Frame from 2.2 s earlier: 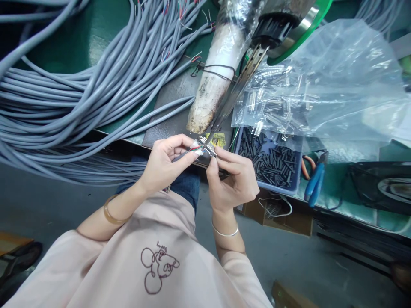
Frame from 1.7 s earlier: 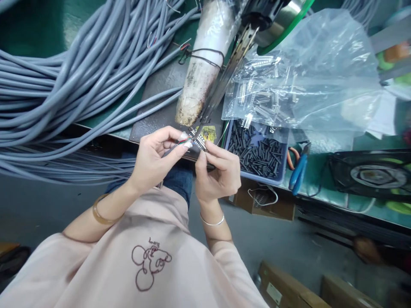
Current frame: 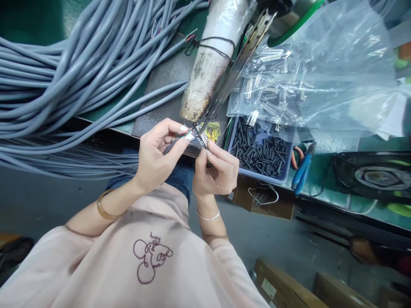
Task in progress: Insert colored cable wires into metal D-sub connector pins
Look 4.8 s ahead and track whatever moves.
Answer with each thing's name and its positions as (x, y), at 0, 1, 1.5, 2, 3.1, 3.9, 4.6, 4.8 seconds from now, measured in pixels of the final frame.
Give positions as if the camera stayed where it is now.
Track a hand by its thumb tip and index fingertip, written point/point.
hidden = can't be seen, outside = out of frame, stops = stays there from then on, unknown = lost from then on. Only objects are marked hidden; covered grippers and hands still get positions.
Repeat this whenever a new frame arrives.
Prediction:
metal D-sub connector: (200, 139) (203, 137) (198, 155) (198, 161) (206, 147) (201, 142) stops
gray cable with colored wire ends: (181, 138) (177, 130) (178, 150) (176, 153) (185, 149) (183, 141) stops
left hand: (201, 136)/(185, 139) (193, 135)/(179, 138) (193, 159)/(190, 148) (190, 168)/(188, 151) (199, 153)/(188, 153) (199, 145)/(186, 148) (198, 142)/(187, 147) (193, 143)/(188, 146)
right hand: (204, 149)/(202, 151) (206, 148)/(205, 151) (208, 159)/(211, 161) (238, 186)/(241, 186) (211, 156)/(212, 159) (205, 152)/(205, 158) stops

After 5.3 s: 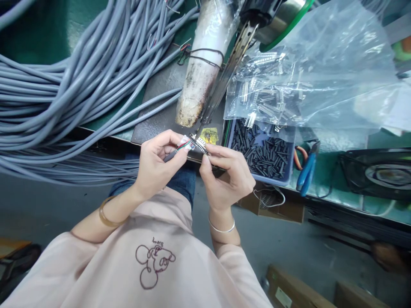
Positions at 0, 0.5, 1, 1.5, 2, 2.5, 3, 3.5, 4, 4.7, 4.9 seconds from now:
left hand: (189, 149)/(187, 153) (190, 148)/(188, 152) (194, 147)/(188, 151) (194, 150)/(184, 152) (199, 152)/(182, 155) (198, 146)/(181, 147) (199, 145)/(182, 146) (194, 148)/(183, 147) (192, 149)/(184, 149) (192, 150)/(183, 150) (195, 149)/(184, 148)

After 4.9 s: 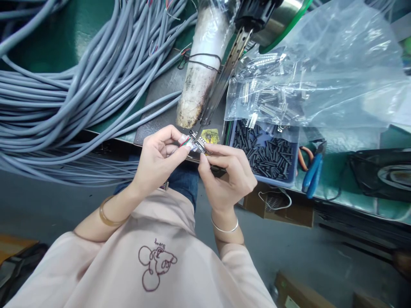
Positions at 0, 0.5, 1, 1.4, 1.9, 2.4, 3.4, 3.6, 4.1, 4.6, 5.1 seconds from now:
metal D-sub connector: (198, 143) (197, 144) (196, 146) (198, 144) (197, 144) (196, 163) (143, 161) (173, 162) (197, 151) (196, 147) (198, 146)
gray cable with colored wire ends: (183, 144) (183, 144) (182, 146) (184, 142) (183, 143) (179, 162) (120, 156) (153, 160) (180, 149) (180, 145) (182, 143)
yellow taped clip: (210, 137) (210, 137) (210, 137) (210, 137) (210, 137) (210, 137) (199, 145) (209, 141) (217, 138) stops
thin solder wire strand: hidden hidden hidden hidden hidden (237, 141) (226, 105) stops
left hand: (195, 150)/(184, 149) (197, 151)/(183, 149) (196, 152)/(183, 150) (195, 149)/(184, 147) (195, 149)/(183, 149) (194, 169)/(178, 166) (134, 169)/(117, 160) (167, 168)/(149, 161) (194, 155)/(178, 152) (199, 149)/(181, 148) (202, 148)/(182, 147)
right hand: (202, 154)/(203, 164) (202, 154)/(203, 165) (201, 155)/(201, 166) (200, 155)/(203, 165) (201, 155)/(201, 166) (236, 168)/(227, 168) (199, 157)/(205, 169) (208, 152)/(213, 158) (204, 161)/(199, 168) (201, 154)/(199, 166) (201, 154)/(199, 164)

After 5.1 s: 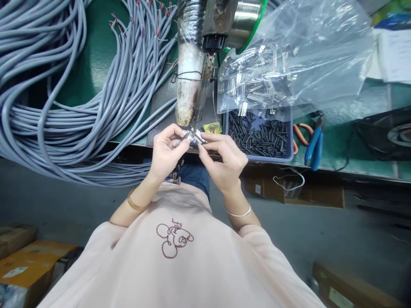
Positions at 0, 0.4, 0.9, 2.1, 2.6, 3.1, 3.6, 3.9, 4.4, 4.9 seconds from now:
gray cable with colored wire ends: (184, 139) (183, 140) (182, 140) (180, 150) (181, 141) (181, 141) (180, 146) (178, 144) stops
left hand: (199, 139)/(185, 142) (199, 140)/(184, 144) (196, 144)/(184, 145) (193, 151)/(185, 150) (193, 142)/(182, 144) (193, 139)/(181, 142) (195, 144)/(184, 142) (192, 143)/(182, 144) (192, 141)/(183, 143) (195, 138)/(181, 142)

